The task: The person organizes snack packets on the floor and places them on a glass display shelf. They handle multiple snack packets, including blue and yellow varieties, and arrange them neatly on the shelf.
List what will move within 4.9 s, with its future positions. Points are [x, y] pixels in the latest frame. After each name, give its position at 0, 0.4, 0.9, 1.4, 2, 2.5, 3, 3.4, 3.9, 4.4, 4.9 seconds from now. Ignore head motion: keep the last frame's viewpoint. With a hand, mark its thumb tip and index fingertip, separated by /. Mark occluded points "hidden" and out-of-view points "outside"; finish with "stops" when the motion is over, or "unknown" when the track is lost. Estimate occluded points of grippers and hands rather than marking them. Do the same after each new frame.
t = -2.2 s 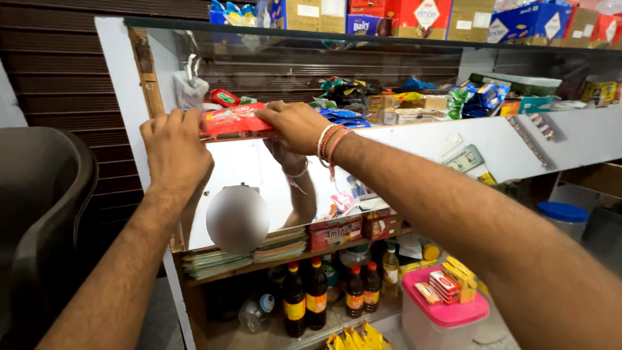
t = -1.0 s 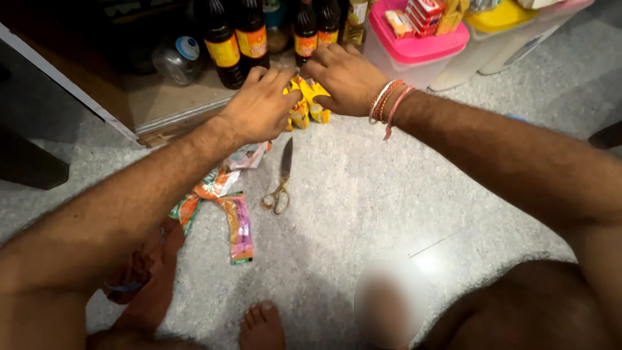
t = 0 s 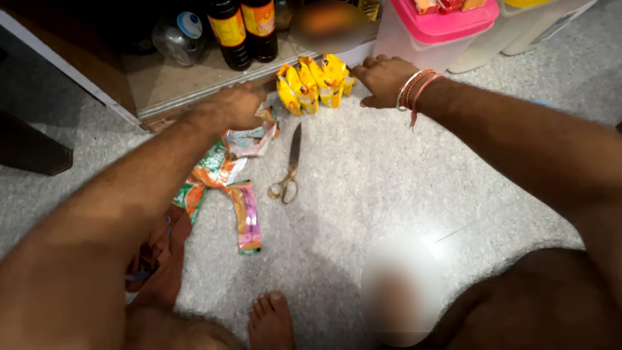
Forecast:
bunch of yellow snack packets: [314, 83] [314, 78] [311, 68] [312, 68] outside hidden hidden hidden hidden hidden hidden
left hand: [263, 125]/[260, 102] [290, 99]/[282, 92] [305, 80]/[301, 80] [299, 77]/[292, 72] outside unknown
right hand: [366, 105]/[353, 71] [351, 81]/[361, 55] [323, 79]/[335, 62] [328, 61]/[336, 62] outside unknown

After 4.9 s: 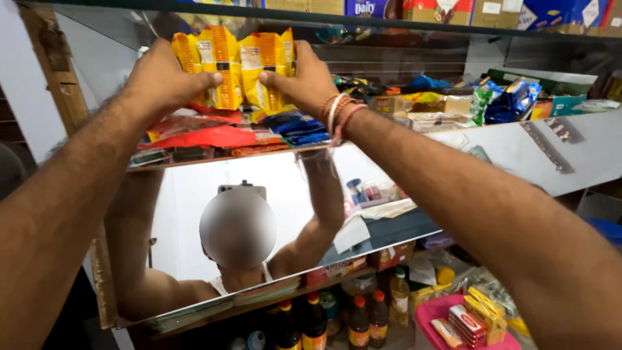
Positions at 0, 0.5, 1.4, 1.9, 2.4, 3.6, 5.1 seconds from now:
bunch of yellow snack packets: [236, 71] [210, 80] [206, 94] [177, 111] hidden hidden hidden
left hand: [217, 81]/[201, 70] [196, 105]/[163, 80] [176, 103]/[156, 93] [302, 210]/[300, 177] outside outside outside
right hand: [265, 77]/[289, 52] [248, 99]/[256, 79] [255, 108]/[256, 84] [301, 181]/[288, 160] outside/[382, 342] outside outside

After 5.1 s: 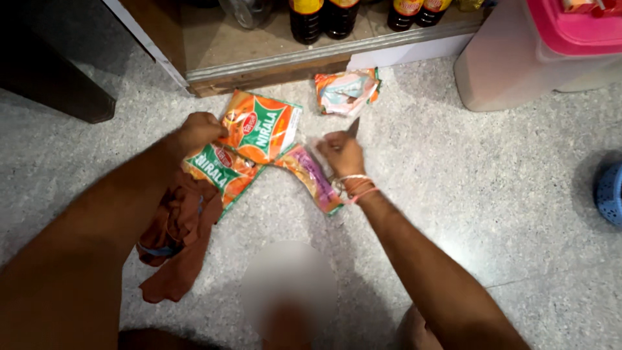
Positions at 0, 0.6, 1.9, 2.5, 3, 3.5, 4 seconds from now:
orange and green Nirala packets: [243, 146] [256, 155] [310, 137] [313, 128] [293, 127] [292, 132] [305, 179]
crumpled orange and white packet: [347, 91] [347, 91] [347, 91] [347, 91] [348, 88] [325, 86] [310, 128]
left hand: [228, 132]/[222, 134] [220, 150]/[214, 136] [269, 101]/[295, 124] [278, 144]/[281, 138] [257, 148]/[244, 117] [255, 128]/[266, 124] [278, 126]/[279, 134]
right hand: [317, 144]/[327, 138] [314, 159]/[307, 133] [286, 179]/[297, 157] [302, 155]/[306, 145] [357, 96]/[367, 91] [363, 91]/[362, 85] [346, 109]/[350, 107]

